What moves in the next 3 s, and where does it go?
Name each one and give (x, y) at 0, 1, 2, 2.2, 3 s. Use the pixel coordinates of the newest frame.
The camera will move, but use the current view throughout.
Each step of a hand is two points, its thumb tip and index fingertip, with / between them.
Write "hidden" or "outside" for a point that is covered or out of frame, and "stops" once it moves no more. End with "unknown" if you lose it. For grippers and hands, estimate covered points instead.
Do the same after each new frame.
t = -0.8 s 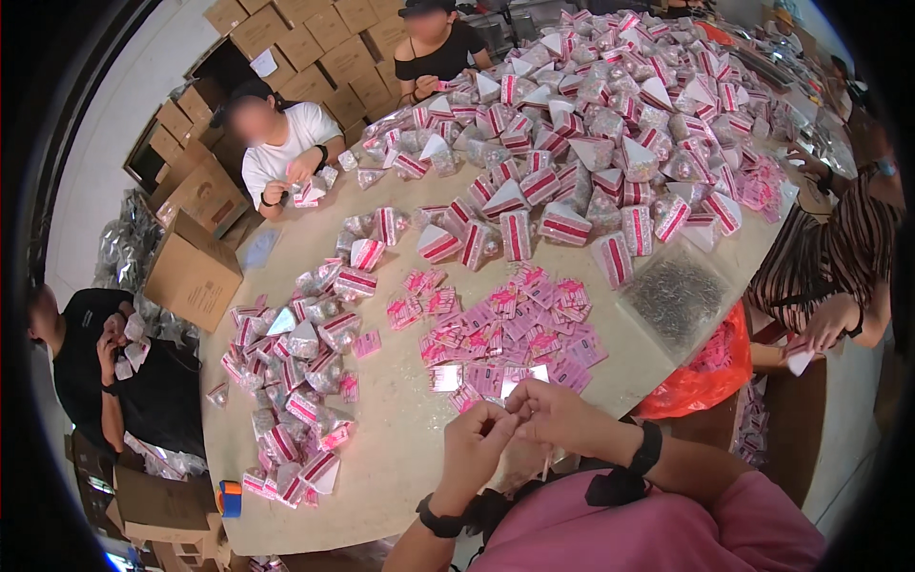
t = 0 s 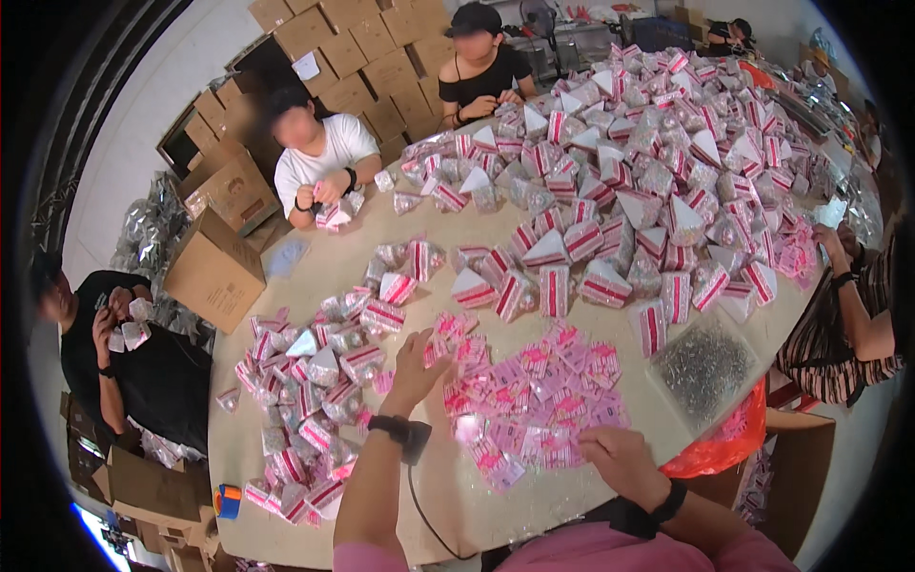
pyramid-shaped clear packet with pink stripe: (473, 289) (447, 301) (395, 482) (393, 487) (394, 492)
left hand: (451, 361)/(432, 333) (453, 306)/(436, 294) (400, 497)/(378, 468) (406, 500)/(373, 474) (432, 507)/(369, 483)
right hand: (582, 449)/(581, 442) (604, 436)/(603, 428) (448, 503)/(439, 495) (452, 504)/(440, 495) (469, 496)/(461, 492)

